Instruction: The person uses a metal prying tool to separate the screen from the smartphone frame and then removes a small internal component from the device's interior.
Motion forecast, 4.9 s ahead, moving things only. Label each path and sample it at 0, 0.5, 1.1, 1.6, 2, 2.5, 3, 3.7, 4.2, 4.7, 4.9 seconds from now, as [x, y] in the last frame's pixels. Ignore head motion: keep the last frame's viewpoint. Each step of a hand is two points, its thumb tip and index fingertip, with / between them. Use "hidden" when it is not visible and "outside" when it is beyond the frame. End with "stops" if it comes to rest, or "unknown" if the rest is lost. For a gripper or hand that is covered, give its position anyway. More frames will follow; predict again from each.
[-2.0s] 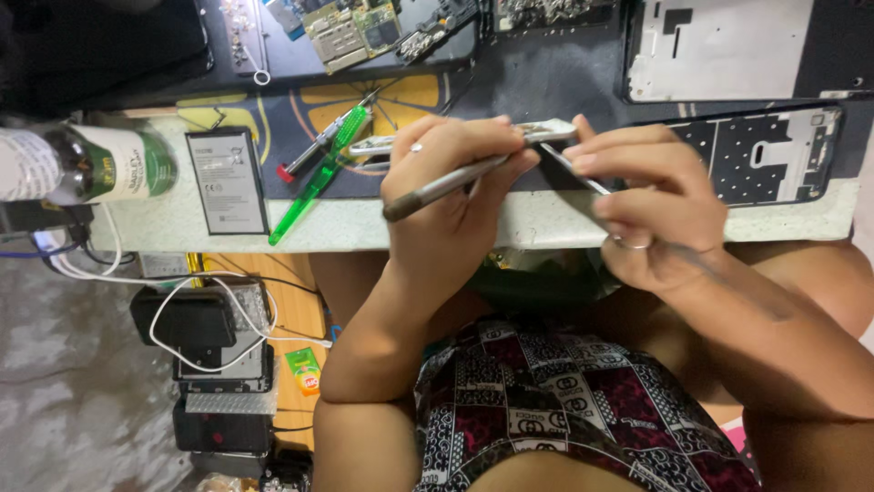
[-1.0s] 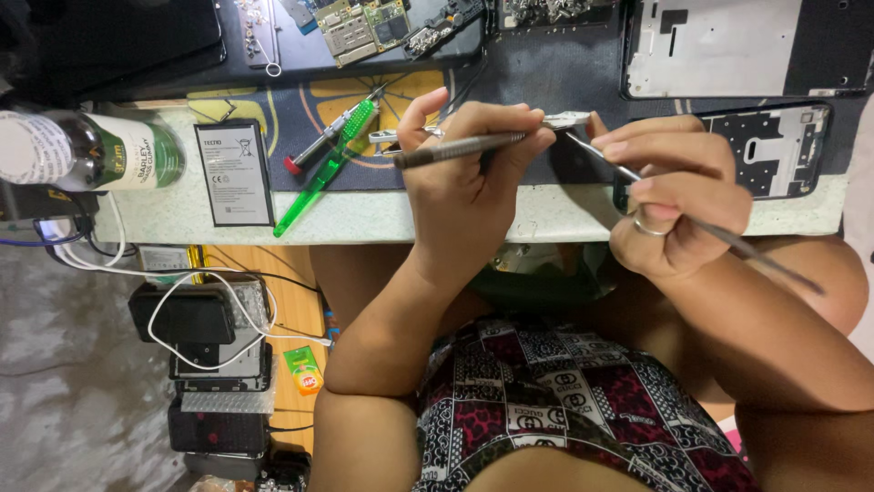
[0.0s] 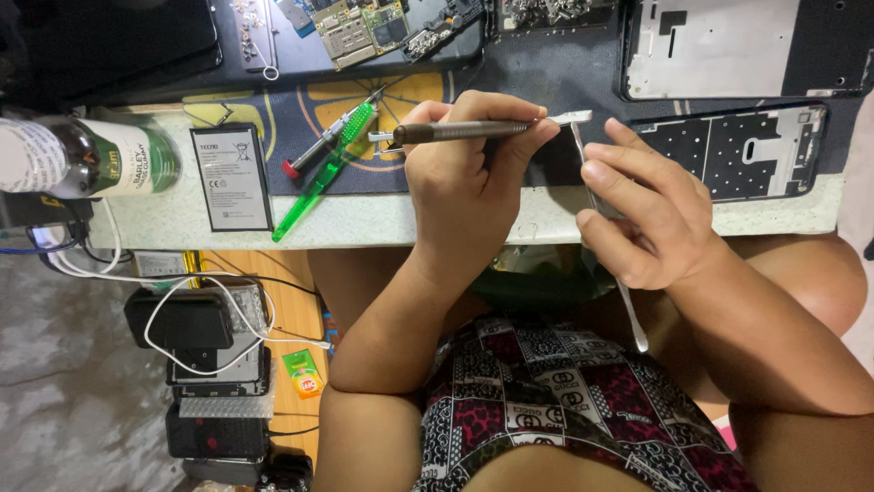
white smartphone: [479, 127] [480, 128] [483, 128] [486, 127] [511, 103] [512, 58] [445, 47] [490, 25] [487, 48] [483, 72] [492, 81]
metal craft knife with ribbed handle: [467, 130] [467, 134] [468, 135] [471, 134] [416, 130] [351, 82] [271, 62] [386, 138] [415, 149] [436, 149] [454, 137]
thin metal prying spatula: [609, 235] [599, 238] [599, 239] [711, 181] [798, 101] [639, 19] hidden hidden hidden hidden hidden
left hand: [552, 121]/[532, 122] [554, 120]/[533, 121] [557, 124]/[536, 122] [558, 122]/[537, 120] [525, 106]/[499, 93] [391, 44]/[387, 31] [295, 36]/[292, 33] [440, 55]/[392, 74] [463, 46]/[413, 62] [485, 49]/[450, 26] [487, 56]/[460, 41]
right hand: [576, 196]/[584, 204] [578, 210]/[574, 212] [581, 212]/[577, 213] [669, 170]/[673, 161] [759, 107]/[742, 107] [559, 92]/outside [580, 126]/[536, 90] [474, 157]/outside [470, 153]/outside [484, 160]/[512, 8] [489, 159]/[519, 14]

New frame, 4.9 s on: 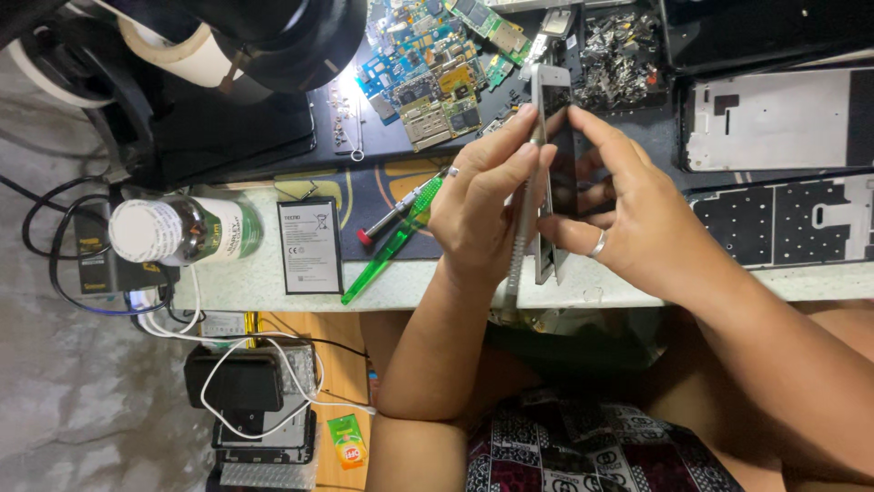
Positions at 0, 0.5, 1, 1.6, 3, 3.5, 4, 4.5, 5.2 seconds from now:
white smartphone: [553, 171] [566, 178] [575, 172] [588, 157] [594, 193] [596, 192] [589, 210] [609, 188] [608, 186]
metal craft knife with ribbed handle: [523, 219] [529, 248] [493, 217] [469, 227] [535, 265] [537, 268] [487, 219] [520, 246] [519, 242]
left hand: [552, 154]/[533, 146] [547, 149]/[532, 167] [535, 150]/[502, 154] [526, 160]/[491, 162] [561, 172]/[548, 190] [560, 174]/[545, 196] [541, 153]/[513, 159] [579, 178]/[552, 184] [571, 171]/[545, 180]
right hand: [546, 233]/[573, 115] [548, 245]/[586, 115] [553, 254]/[603, 111] [563, 233]/[613, 99] [567, 220]/[605, 87] [571, 220]/[610, 89] [558, 223]/[595, 104] [579, 217]/[630, 89] [572, 213]/[631, 92]

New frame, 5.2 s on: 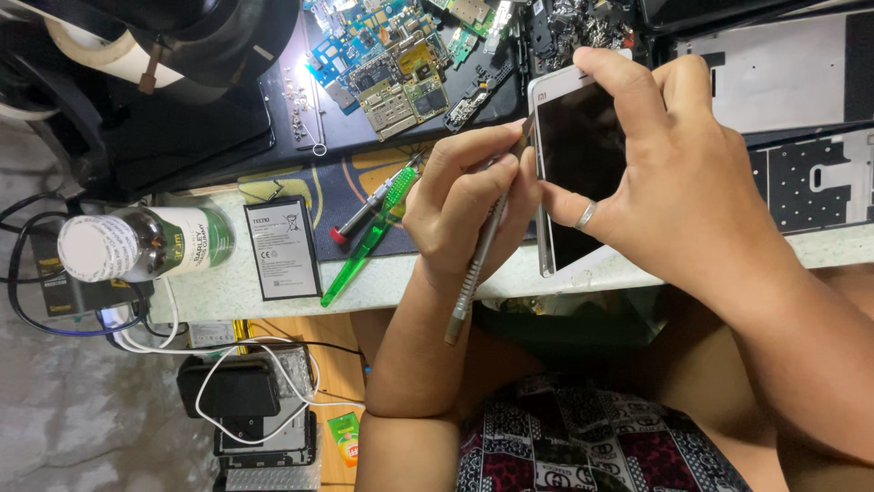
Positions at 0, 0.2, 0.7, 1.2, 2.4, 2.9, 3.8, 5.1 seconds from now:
metal craft knife with ribbed handle: [486, 235] [483, 238] [471, 232] [475, 246] [484, 237] [489, 230] [513, 228] [500, 233]
left hand: [537, 154]/[507, 167] [533, 154]/[505, 170] [524, 148]/[496, 163] [526, 157]/[496, 178] [529, 142]/[507, 158] [537, 127]/[514, 154] [547, 122]/[530, 144] [543, 132]/[522, 144]
right hand: [546, 198]/[595, 61] [545, 198]/[589, 58] [550, 199]/[585, 64] [558, 203]/[570, 62] [551, 198]/[574, 52] [555, 201]/[579, 56] [554, 200]/[579, 53] [539, 209]/[573, 60]

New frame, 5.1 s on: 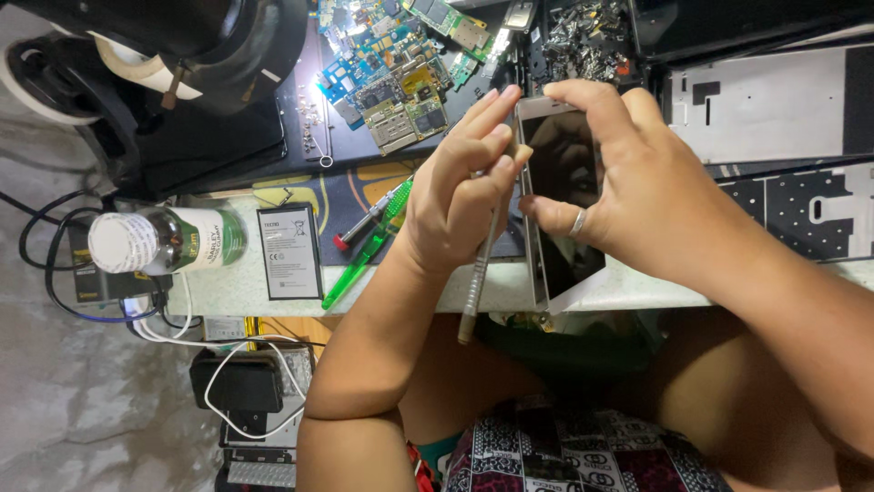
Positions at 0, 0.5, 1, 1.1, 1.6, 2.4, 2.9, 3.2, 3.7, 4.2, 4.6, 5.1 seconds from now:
white smartphone: [561, 200] [564, 201] [561, 202] [562, 204] [571, 199] [581, 178] [583, 173] [578, 176] [585, 182] [584, 151] [571, 102] [556, 97]
metal craft knife with ribbed handle: [486, 243] [497, 244] [489, 245] [491, 245] [493, 246] [456, 247] [410, 187] [390, 161] [387, 178] [372, 166] [459, 193] [463, 185]
left hand: [529, 152]/[506, 162] [511, 156]/[505, 168] [517, 150]/[503, 160] [513, 153]/[504, 165] [505, 154]/[494, 178] [505, 146]/[478, 173] [497, 152]/[471, 144] [482, 143]/[455, 129] [485, 153]/[460, 137] [447, 122]/[429, 106] [546, 171]/[494, 130] [543, 167]/[479, 122]
right hand: [527, 223]/[561, 88] [525, 227]/[555, 93] [527, 228]/[547, 96] [526, 225]/[548, 94] [534, 225]/[552, 92] [551, 216]/[554, 81] [559, 218]/[555, 82] [554, 216]/[553, 80] [554, 220]/[551, 89] [562, 173]/[582, 27] [584, 117]/outside [564, 118]/outside

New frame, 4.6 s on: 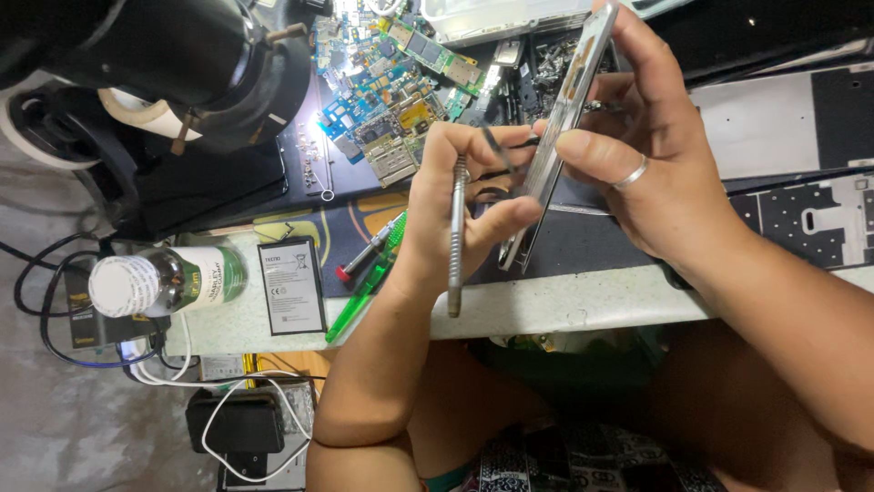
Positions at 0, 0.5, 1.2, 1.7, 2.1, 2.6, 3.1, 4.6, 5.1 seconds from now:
white smartphone: [560, 137] [545, 133] [571, 136] [583, 130] [577, 131] [569, 127] [572, 138] [579, 156] [581, 160]
metal craft knife with ribbed handle: [457, 225] [461, 217] [502, 244] [518, 243] [517, 247] [510, 230] [526, 240] [524, 248] [526, 254]
left hand: [540, 201]/[488, 164] [537, 198]/[473, 157] [576, 221]/[478, 169] [588, 219]/[491, 177] [588, 217]/[491, 184] [569, 204]/[489, 173] [569, 203]/[516, 178] [577, 217]/[510, 190] [567, 220]/[518, 183]
right hand: [573, 149]/[613, 25] [554, 152]/[574, 6] [607, 171]/[597, 29] [642, 184]/[591, 29] [639, 188]/[589, 29] [619, 177]/[601, 27] [595, 109]/[608, 90] [641, 85]/[607, 57] [632, 95]/[628, 79]

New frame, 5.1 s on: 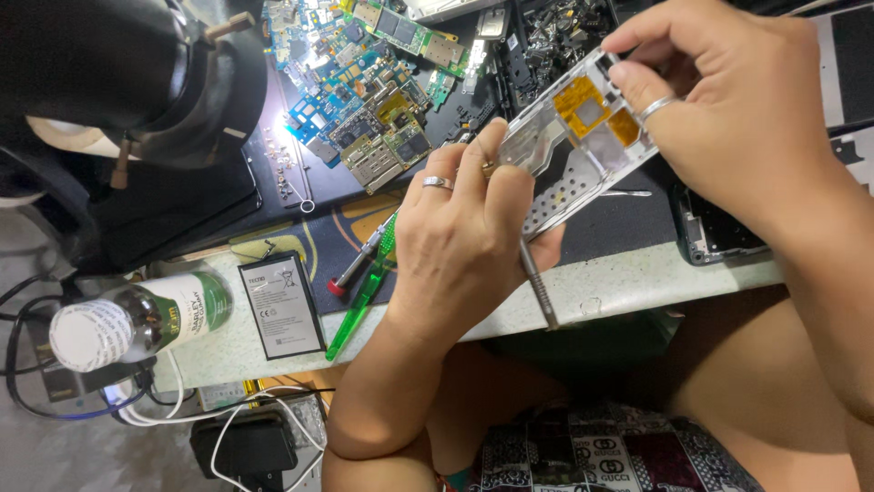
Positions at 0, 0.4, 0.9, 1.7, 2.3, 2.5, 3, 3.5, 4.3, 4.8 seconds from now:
white smartphone: [576, 148] [569, 179] [568, 179] [565, 176] [571, 164] [569, 163] [570, 161] [567, 166] [539, 112] [544, 119]
metal craft knife with ribbed handle: [527, 257] [507, 272] [507, 267] [515, 268] [509, 262] [507, 263] [508, 261] [508, 263] [456, 265] [461, 270]
left hand: [567, 215]/[510, 181] [554, 252]/[503, 198] [554, 247]/[505, 192] [542, 240]/[508, 207] [546, 241]/[500, 203] [536, 242]/[500, 197] [540, 237]/[500, 196] [535, 236]/[500, 203] [550, 238]/[454, 168] [557, 253]/[472, 139]
right hand: [626, 68]/[620, 50] [616, 107]/[609, 82] [610, 115]/[606, 96] [602, 103]/[636, 106] [631, 72]/[644, 68] [627, 72]/[636, 67] [626, 71]/[632, 64] [597, 89]/[610, 77] [550, 239]/[519, 120] [548, 231]/[520, 111]

